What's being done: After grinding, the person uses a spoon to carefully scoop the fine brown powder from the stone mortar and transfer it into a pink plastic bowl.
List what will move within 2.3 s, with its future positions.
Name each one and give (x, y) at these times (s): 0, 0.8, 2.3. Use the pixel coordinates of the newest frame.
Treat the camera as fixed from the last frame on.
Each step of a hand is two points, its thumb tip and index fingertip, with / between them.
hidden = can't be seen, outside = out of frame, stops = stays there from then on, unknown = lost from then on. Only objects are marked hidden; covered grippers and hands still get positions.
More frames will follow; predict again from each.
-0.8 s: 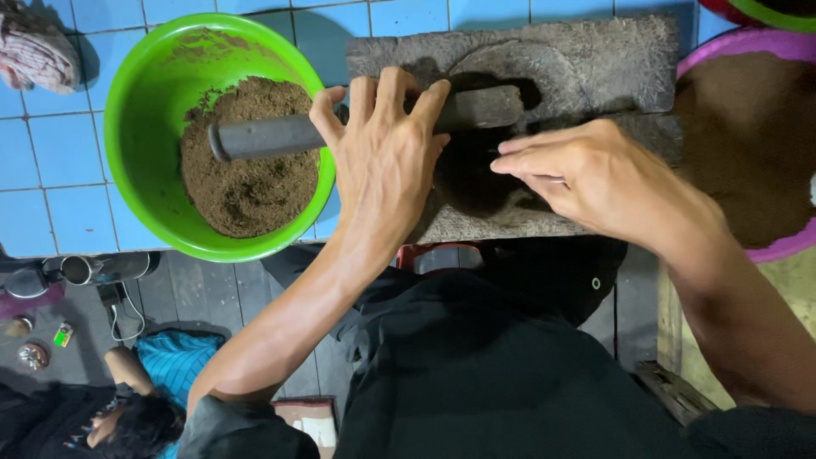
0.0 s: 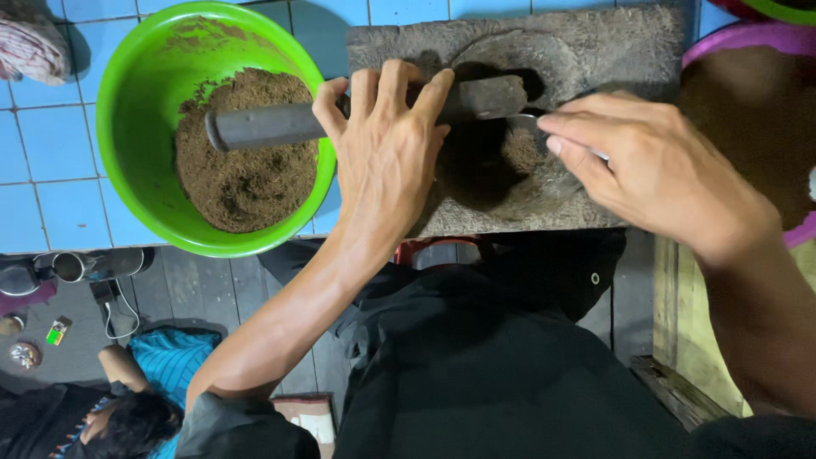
metal spoon: (541, 119) (533, 123) (536, 160)
right hand: (559, 152)/(543, 122) (570, 146)/(542, 121) (577, 153)/(573, 162)

